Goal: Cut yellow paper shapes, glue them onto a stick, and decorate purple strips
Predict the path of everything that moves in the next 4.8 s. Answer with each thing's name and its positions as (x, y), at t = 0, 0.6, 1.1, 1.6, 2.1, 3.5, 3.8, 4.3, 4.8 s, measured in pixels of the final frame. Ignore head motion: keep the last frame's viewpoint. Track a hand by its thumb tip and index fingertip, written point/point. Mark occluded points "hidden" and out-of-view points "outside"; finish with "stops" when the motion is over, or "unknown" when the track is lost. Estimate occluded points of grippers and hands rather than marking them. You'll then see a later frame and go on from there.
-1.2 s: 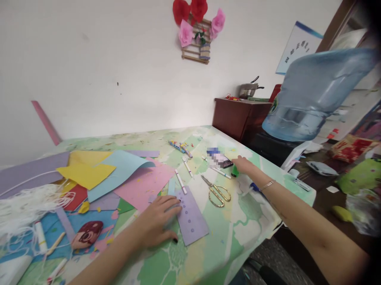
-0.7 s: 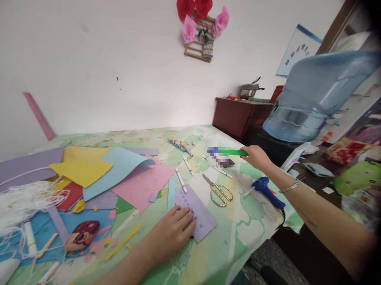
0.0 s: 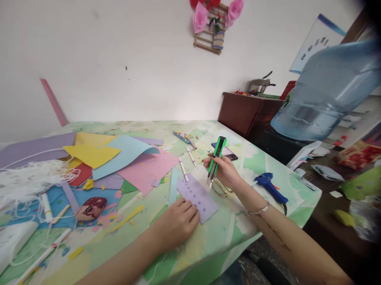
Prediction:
green utility knife: (217, 158) (206, 154) (212, 154) (206, 156) (214, 166) (215, 173) stops
purple paper with drawn circles: (198, 198) (210, 211) stops
white marker with purple bands: (183, 170) (183, 170) (180, 164) (174, 165) stops
left hand: (196, 219)/(197, 217) (210, 226)/(211, 223) (190, 191)/(185, 177) (189, 198)/(185, 185) (193, 217)/(191, 202) (200, 234)/(197, 212) stops
right hand: (212, 157)/(211, 156) (204, 148)/(203, 153) (206, 146)/(204, 153) (190, 157)/(189, 157) (189, 178)/(193, 176) (191, 190)/(190, 191) stops

